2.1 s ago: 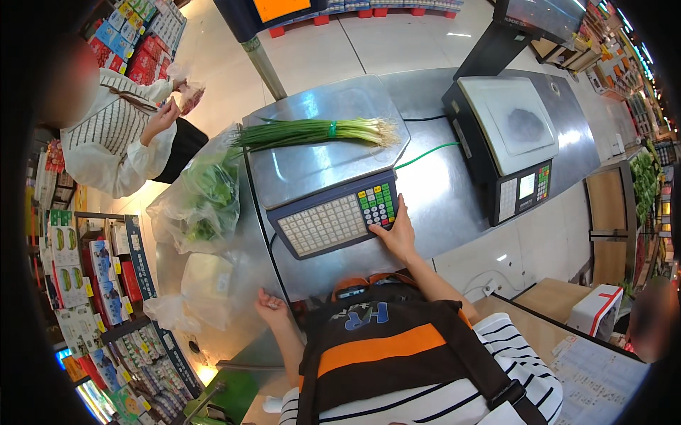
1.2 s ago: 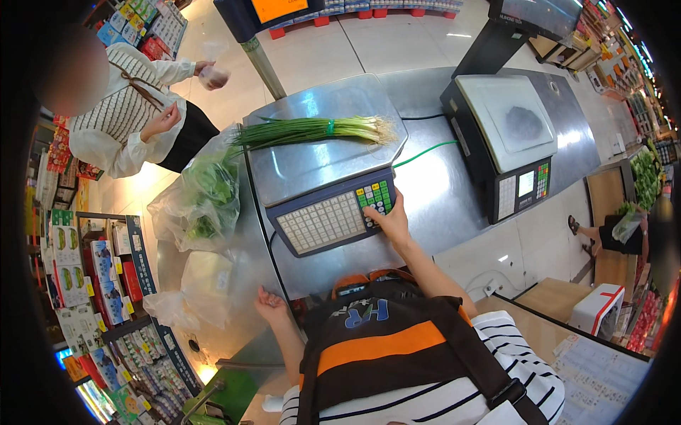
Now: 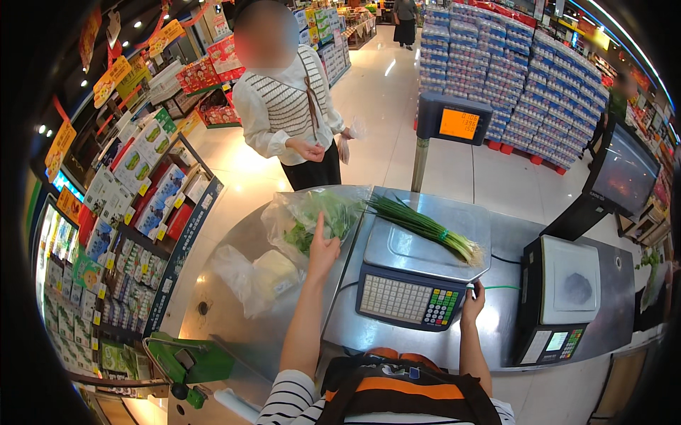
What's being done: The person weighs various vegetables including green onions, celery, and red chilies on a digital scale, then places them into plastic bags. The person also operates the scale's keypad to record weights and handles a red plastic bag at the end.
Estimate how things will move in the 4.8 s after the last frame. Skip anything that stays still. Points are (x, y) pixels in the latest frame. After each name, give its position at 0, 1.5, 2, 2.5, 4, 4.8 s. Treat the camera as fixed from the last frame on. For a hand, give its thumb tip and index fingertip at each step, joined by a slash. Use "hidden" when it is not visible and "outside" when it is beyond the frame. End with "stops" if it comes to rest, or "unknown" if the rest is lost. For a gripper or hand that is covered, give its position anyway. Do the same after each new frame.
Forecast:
bunch of thin green onions: (428, 228) (428, 228) (428, 228) (428, 228) (334, 275) (323, 230)
clear plastic bag full of leafy greens: (317, 220) (320, 231) (320, 238) (311, 224) (314, 223) (308, 212)
white price label: hidden (341, 200) (341, 212) (331, 206) (313, 209) hidden
left hand: (337, 240)/(319, 213) (312, 271)/(312, 275) (313, 278)/(313, 283) (317, 273)/(319, 277) (304, 279)/(306, 273) (297, 259)/(302, 251)
right hand: (469, 289)/(477, 281) (344, 195)/(345, 194) (342, 217)/(350, 209) (349, 216)/(352, 200) (318, 285)/(326, 267) (307, 236)/(309, 228)

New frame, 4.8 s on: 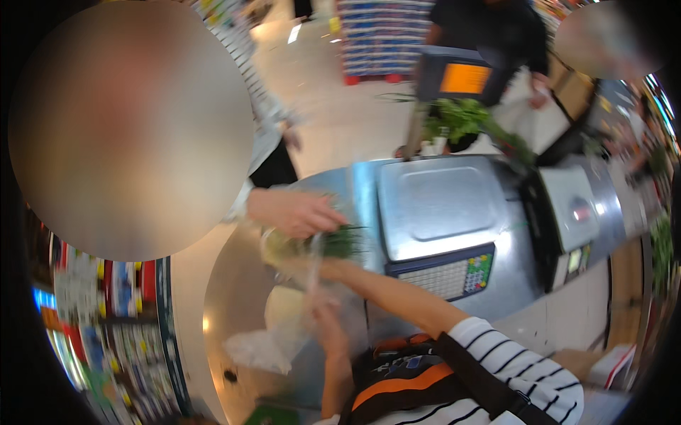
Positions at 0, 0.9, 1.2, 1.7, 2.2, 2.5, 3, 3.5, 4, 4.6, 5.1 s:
bunch of thin green onions: (325, 244) (301, 127) (301, 127) hidden hidden hidden hidden hidden hidden hidden hidden
clear plastic bag full of leafy greens: (311, 239) (347, 73) (347, 73) (347, 73) hidden hidden hidden hidden hidden hidden hidden
clear plastic bag with green herbs: (516, 130) (516, 130) (520, 136) (533, 141) (587, 178) (591, 202) (555, 268) (533, 276) (523, 266) (520, 268) (515, 269)
bunch of long green onions: hidden (466, 118) (436, 117) (455, 118) (470, 152) (516, 181) (516, 231) (516, 268) (502, 256) (538, 228) (521, 225)
bunch of leafy celery: (465, 121) (465, 121) (467, 143) (476, 135) (519, 200) (515, 227) (476, 258) (461, 290) (466, 286) (460, 288) (452, 281)
left hand: (317, 295)/(317, 282) (350, 341)/(354, 331) (369, 349)/(365, 337) (366, 420)/(364, 421) outside (400, 376)/(396, 370) (510, 264)/(501, 240) (503, 279)/(492, 252) (499, 287)/(486, 255) (486, 279)/(483, 256) (481, 290)/(471, 266)
right hand: (305, 256)/(302, 244) (518, 180)/(526, 166) (519, 140)/(536, 121) (559, 131)/(552, 129) (605, 171)/(604, 169) (606, 210)/(603, 211) (565, 281)/(570, 263) (540, 290)/(542, 272) (517, 261)/(515, 247) (526, 268)/(526, 257) (514, 261)/(516, 245)

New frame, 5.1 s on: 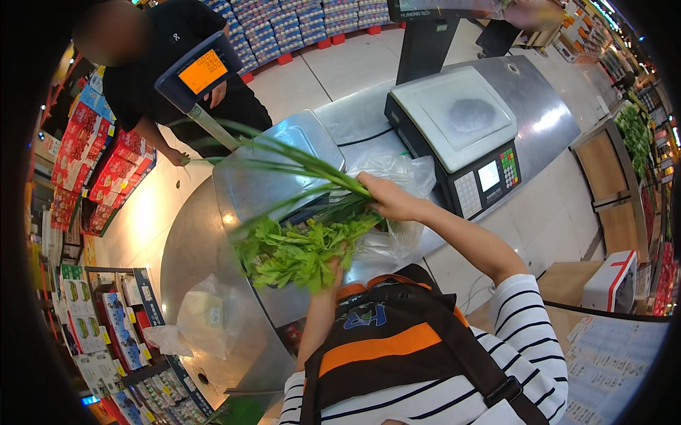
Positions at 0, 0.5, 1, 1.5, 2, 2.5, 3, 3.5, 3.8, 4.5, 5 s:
clear plastic bag with green herbs: (392, 210) (384, 220) (380, 240) (390, 253) (394, 250) (387, 257) (393, 253) (390, 250) (396, 249) (402, 252) (406, 252)
bunch of long green onions: (319, 170) (383, 116) (435, 58) (383, 156) (382, 169) stops
bunch of leafy celery: (317, 244) (317, 227) (322, 273) (297, 285) (308, 257) (422, 104) (372, 155) stops
handful of red chilies: hidden hidden (355, 226) hidden hidden hidden hidden (375, 266) (369, 256) (393, 254) (398, 223)
left hand: (342, 247)/(323, 225) (335, 233)/(311, 211) (333, 266)/(317, 244) (324, 278)/(306, 257) (345, 274)/(324, 250) (337, 271)/(329, 253) (341, 250)/(342, 243) (344, 239)/(347, 232) (344, 240)/(346, 230) (360, 250)/(361, 239) (363, 250)/(364, 234)
right hand: (369, 205)/(360, 187) (379, 152)/(371, 122) (421, 40)/(425, 21) (385, 168)/(390, 149) (358, 252)/(343, 232) (415, 90)/(401, 85) (393, 156)/(388, 140) (376, 250)/(361, 234) (398, 246)/(385, 232) (379, 246)/(376, 240) (395, 225)/(383, 220)

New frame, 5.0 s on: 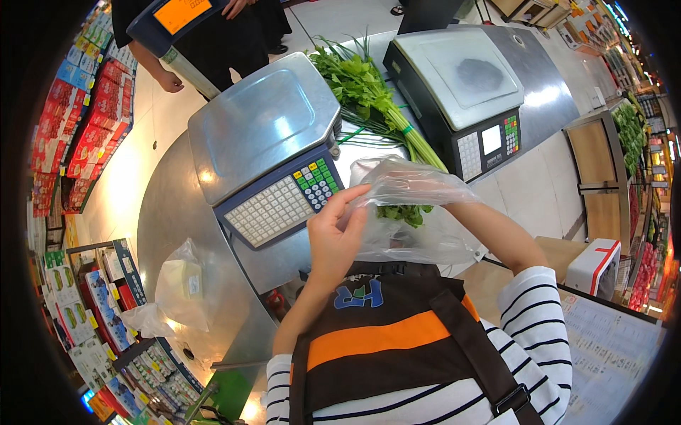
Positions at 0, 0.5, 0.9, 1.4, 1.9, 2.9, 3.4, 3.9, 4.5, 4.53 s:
clear plastic bag with green herbs: (410, 212) (398, 177) (394, 182) (438, 181) (544, 63) (533, 90) stops
handful of red chilies: (395, 179) (409, 130) (521, 117) (557, 110) (576, 106) (396, 171) (380, 175) (372, 184) (389, 180) (395, 178)
left hand: (362, 208)/(363, 190) (335, 178)/(337, 165) (309, 173)/(320, 164) (439, 111)/(447, 107) outside (398, 148)/(403, 137) (381, 167)/(392, 156) (344, 165)/(361, 166) (386, 167)/(393, 174) (394, 172)/(398, 174)
right hand: (391, 182)/(377, 176) (411, 151)/(396, 142) (520, 130)/(503, 141) (428, 176)/(419, 158) (558, 105)/(557, 112) (396, 173)/(396, 157) (388, 182)/(381, 162) (476, 177)/(464, 173) (541, 20)/(542, 9) (535, 14)/(537, 3)

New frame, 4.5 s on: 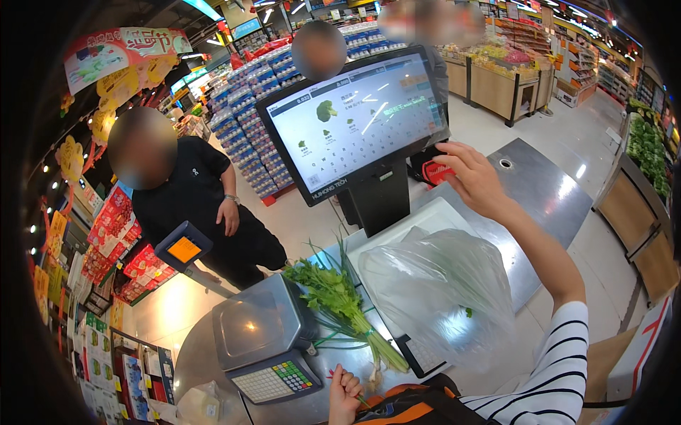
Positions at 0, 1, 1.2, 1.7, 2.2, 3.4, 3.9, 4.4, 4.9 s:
clear plastic bag with green herbs: (443, 293) (443, 293) (443, 293) (443, 293) (430, 251) (212, 352) stops
handful of red chilies: (338, 379) (340, 381) (342, 378) (333, 382) (298, 395) (254, 417) stops
left hand: (340, 375)/(340, 377) (339, 370)/(343, 379) (344, 367)/(347, 376) (334, 371)/(336, 382) (298, 383)/(300, 392) (254, 407)/(256, 414) stops
right hand: (450, 176)/(443, 162) (505, 235)/(490, 191) (516, 267)/(512, 214) (509, 288)/(520, 233) (431, 256)/(427, 247) (325, 376)/(341, 362) (318, 380)/(345, 364) (315, 380)/(337, 367) (311, 385)/(337, 365)

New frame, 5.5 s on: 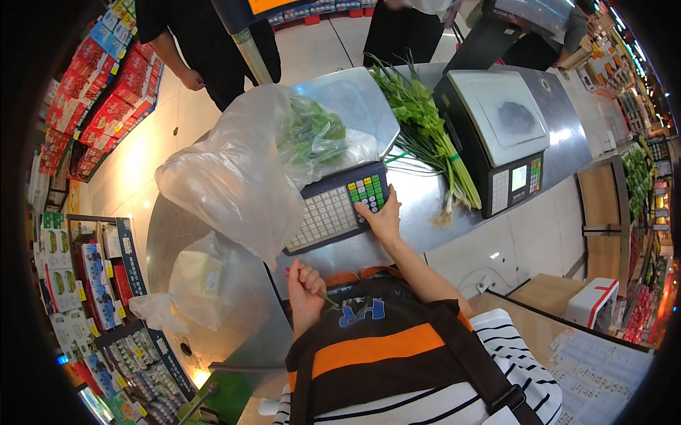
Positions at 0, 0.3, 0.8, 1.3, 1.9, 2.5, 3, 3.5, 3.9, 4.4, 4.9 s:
clear plastic bag with green herbs: (262, 163) (262, 163) (262, 163) (262, 163) (262, 163) (253, 192) (263, 180) (267, 179) (243, 266) (252, 354) (236, 324)
handful of red chilies: (294, 274) (294, 275) (302, 273) (308, 282) (237, 294) (224, 321) (265, 301) (324, 266) (324, 117) (319, 133) (319, 133)
white price label: hidden hidden hidden (385, 163) (323, 115) (299, 137) (308, 133) (308, 133) (306, 212) hidden hidden
left hand: (293, 260)/(298, 270) (293, 261)/(299, 272) (300, 260)/(307, 272) (306, 268)/(313, 281) (247, 264)/(240, 266) (226, 296)/(230, 303) (251, 286)/(256, 278) (273, 273)/(271, 263) (204, 391)/(183, 372) (193, 370)/(189, 359) (172, 327)/(170, 318)
right hand: (355, 205)/(390, 186) (379, 215)/(394, 201) (390, 158)/(395, 141) (388, 160)/(391, 155) (329, 100)/(328, 106) (299, 138)/(304, 116) (319, 226)/(297, 203) (342, 272)/(329, 255) (337, 127)/(333, 108) (380, 155)/(377, 141) (361, 220)/(398, 189)

